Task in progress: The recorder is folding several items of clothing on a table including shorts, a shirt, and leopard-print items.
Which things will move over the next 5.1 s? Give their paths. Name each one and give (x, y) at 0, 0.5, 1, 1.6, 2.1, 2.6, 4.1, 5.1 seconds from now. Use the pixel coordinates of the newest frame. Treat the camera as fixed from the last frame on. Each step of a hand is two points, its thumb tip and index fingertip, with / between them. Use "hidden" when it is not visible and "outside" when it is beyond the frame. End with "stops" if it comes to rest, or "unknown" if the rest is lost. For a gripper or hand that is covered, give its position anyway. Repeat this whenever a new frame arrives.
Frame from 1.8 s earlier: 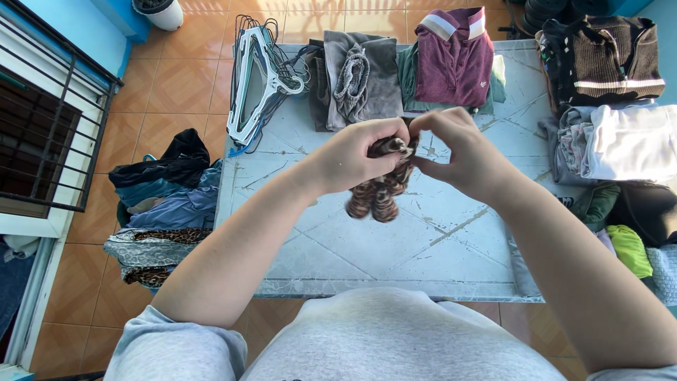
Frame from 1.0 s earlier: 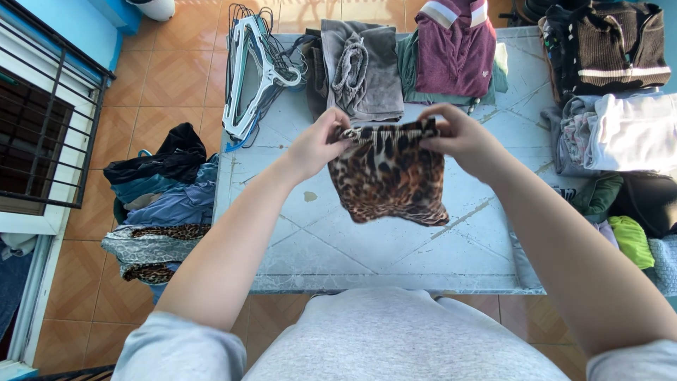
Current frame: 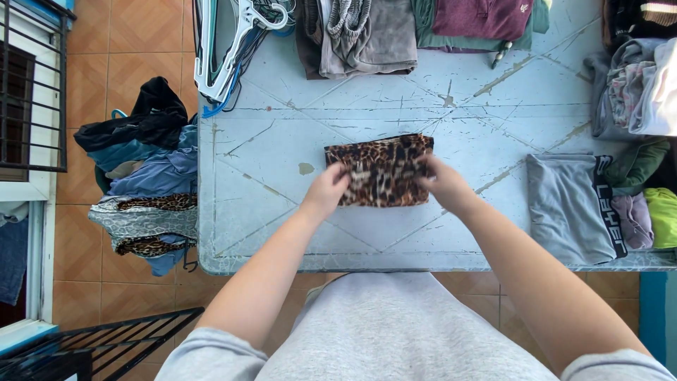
leopard-print shorts: (380, 171) (384, 166) (405, 151) (477, 70) (451, 75) (451, 79) (474, 44) (424, 28)
maroon polo shirt: (481, 15) (481, 15) (481, 15) (481, 15) outside outside outside (475, 11)
left hand: (349, 179)/(349, 175) (358, 176)/(332, 170) (365, 162)/(371, 156) (427, 71)/(456, 59) (409, 83)/(431, 70) (410, 83)/(432, 72) (407, 32)/(413, 41) (400, 44)/(393, 22)
right hand: (416, 183)/(416, 165) (412, 164)/(432, 155) (436, 137)/(431, 127) (522, 68)/(512, 60) (520, 2)/(519, 20) (512, 1)/(509, 22) outside (492, 16)/outside

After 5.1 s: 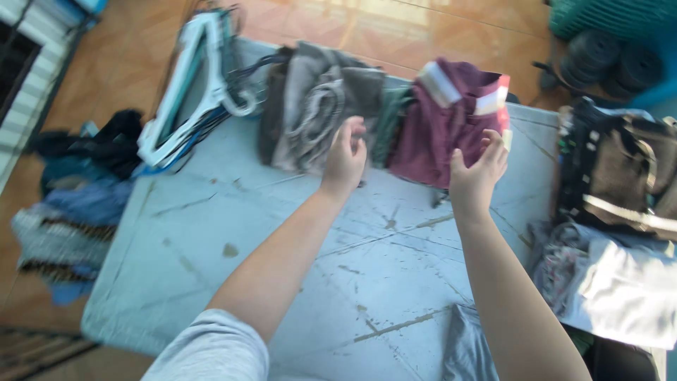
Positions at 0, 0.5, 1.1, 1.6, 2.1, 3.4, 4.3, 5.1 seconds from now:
leopard-print tank top: (61, 243) (61, 243) (61, 243) (15, 225) outside outside outside (95, 348)
black plastic hanger: hidden (107, 276) (174, 248) (139, 243) (45, 224) (332, 373) (342, 322) (262, 236)
left hand: (361, 143)/(360, 122) (166, 245)/(174, 236) (167, 269)/(161, 266) (157, 263)/(163, 260) (37, 253)/(44, 256) (245, 242)/(255, 237) (300, 297)/(306, 287) (183, 289)/(201, 292)
right hand: (453, 154)/(483, 132) (219, 236)/(216, 215) (125, 238)/(127, 223) (144, 229)/(145, 218) (93, 202)/(55, 189) (409, 365)/(409, 344) (388, 280)/(386, 284) (319, 240)/(311, 244)

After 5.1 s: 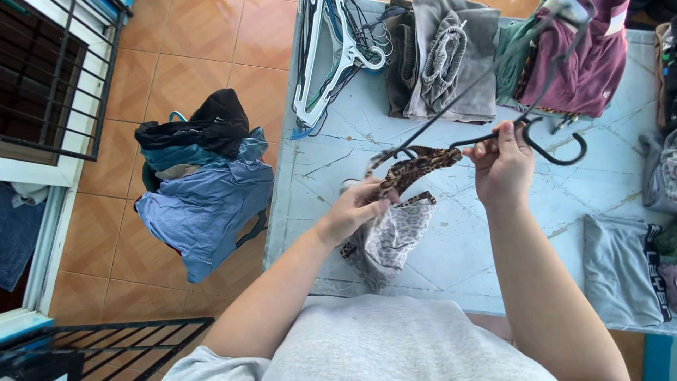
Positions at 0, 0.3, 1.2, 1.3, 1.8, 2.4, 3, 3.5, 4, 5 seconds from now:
leopard-print tank top: (394, 224) (391, 224) (389, 223) (391, 224) (389, 219) (373, 213) (373, 213) (377, 220) (401, 203) (503, 192)
black plastic hanger: (497, 106) (498, 104) (499, 97) (501, 98) (502, 100) (374, 126) (302, 49) (316, 50) hidden hidden
left hand: (384, 200)/(397, 202) (375, 176)/(390, 187) (386, 185)/(400, 201) (384, 182)/(392, 196) (401, 193)/(404, 215) (340, 154)/(350, 157) (284, 90)/(282, 91) (298, 104)/(284, 94) (375, 216)/(364, 190) (469, 252)/(467, 237)
right hand: (509, 123)/(499, 131) (507, 126)/(494, 133) (510, 119)/(496, 127) (514, 119)/(499, 127) (513, 124)/(496, 129) (397, 120)/(387, 134) (360, 124)/(355, 127) (379, 180)/(392, 168) (442, 145)/(432, 144) (509, 244)/(507, 230)

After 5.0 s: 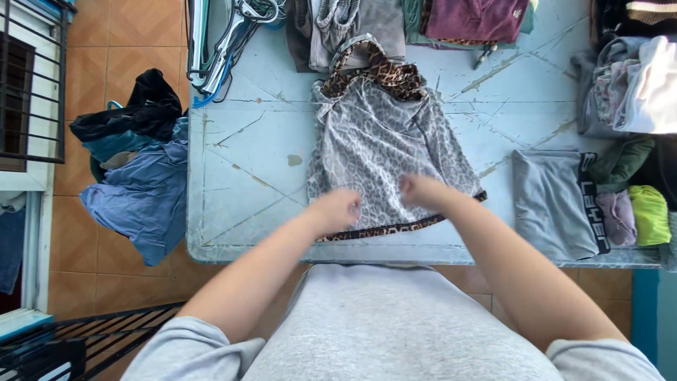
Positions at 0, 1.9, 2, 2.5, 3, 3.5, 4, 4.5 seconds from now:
leopard-print tank top: (386, 148) (450, 99) (431, 87) (401, 111) (387, 175) (328, 127) (350, 125) (221, 89)
left hand: (356, 215)/(355, 200) (474, 134)/(474, 130) (472, 103)/(472, 101) (381, 117)/(382, 114) (329, 161)/(329, 158) (242, 90)/(289, 99) (249, 96)/(272, 87) (44, 40)/(110, 37)
right hand: (403, 199)/(403, 186) (403, 10)/outside (383, 52)/(396, 33) (427, 40)/(420, 40) (413, 129)/(390, 135) (426, 114)/(399, 90) (442, 93)/(416, 82) unknown

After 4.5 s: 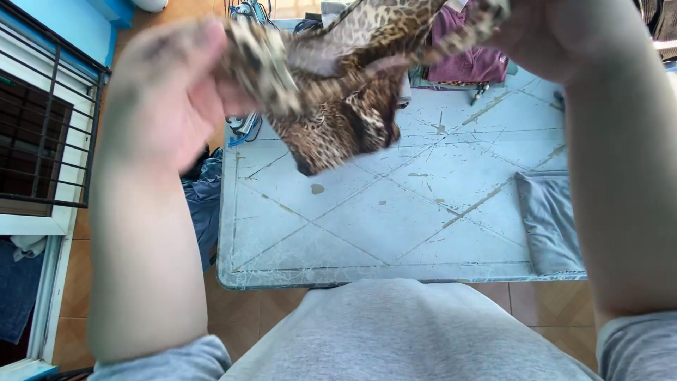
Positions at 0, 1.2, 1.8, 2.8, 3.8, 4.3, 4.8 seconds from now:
leopard-print tank top: (344, 90) (423, 183) (299, 213) (400, 85) (399, 46) (389, 88) (382, 85)
left hand: (215, 43)/(253, 49) (362, 160)/(368, 150) (381, 120)/(380, 111) (102, 10)/(105, 11) outside (169, 11)/(153, 10) (120, 126)/(105, 128)

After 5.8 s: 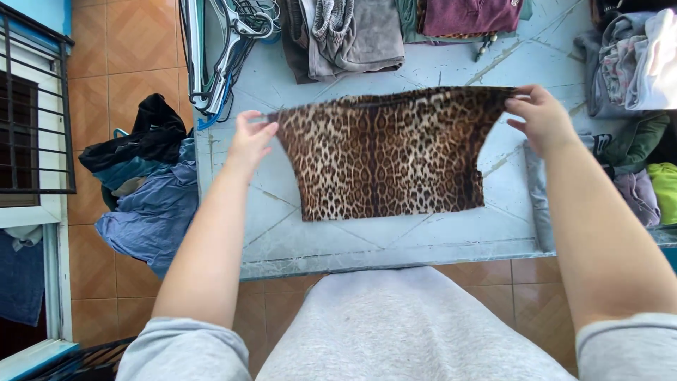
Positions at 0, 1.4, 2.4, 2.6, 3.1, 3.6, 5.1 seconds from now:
leopard-print tank top: (389, 153) (368, 108) (342, 192) (332, 181) (321, 72) (350, 177) (438, 109)
left hand: (277, 134)/(265, 128) (106, 118)/(103, 128) (316, 160)/(329, 149) (258, 142)/(261, 124) (252, 98)/(258, 84) (275, 127)/(282, 118) (381, 118)/(388, 110)
right hand: (506, 111)/(509, 101) outside (376, 175)/(363, 150) (392, 152)/(393, 139) (402, 33)/(400, 19) (407, 104)/(405, 98) (492, 73)/(490, 71)

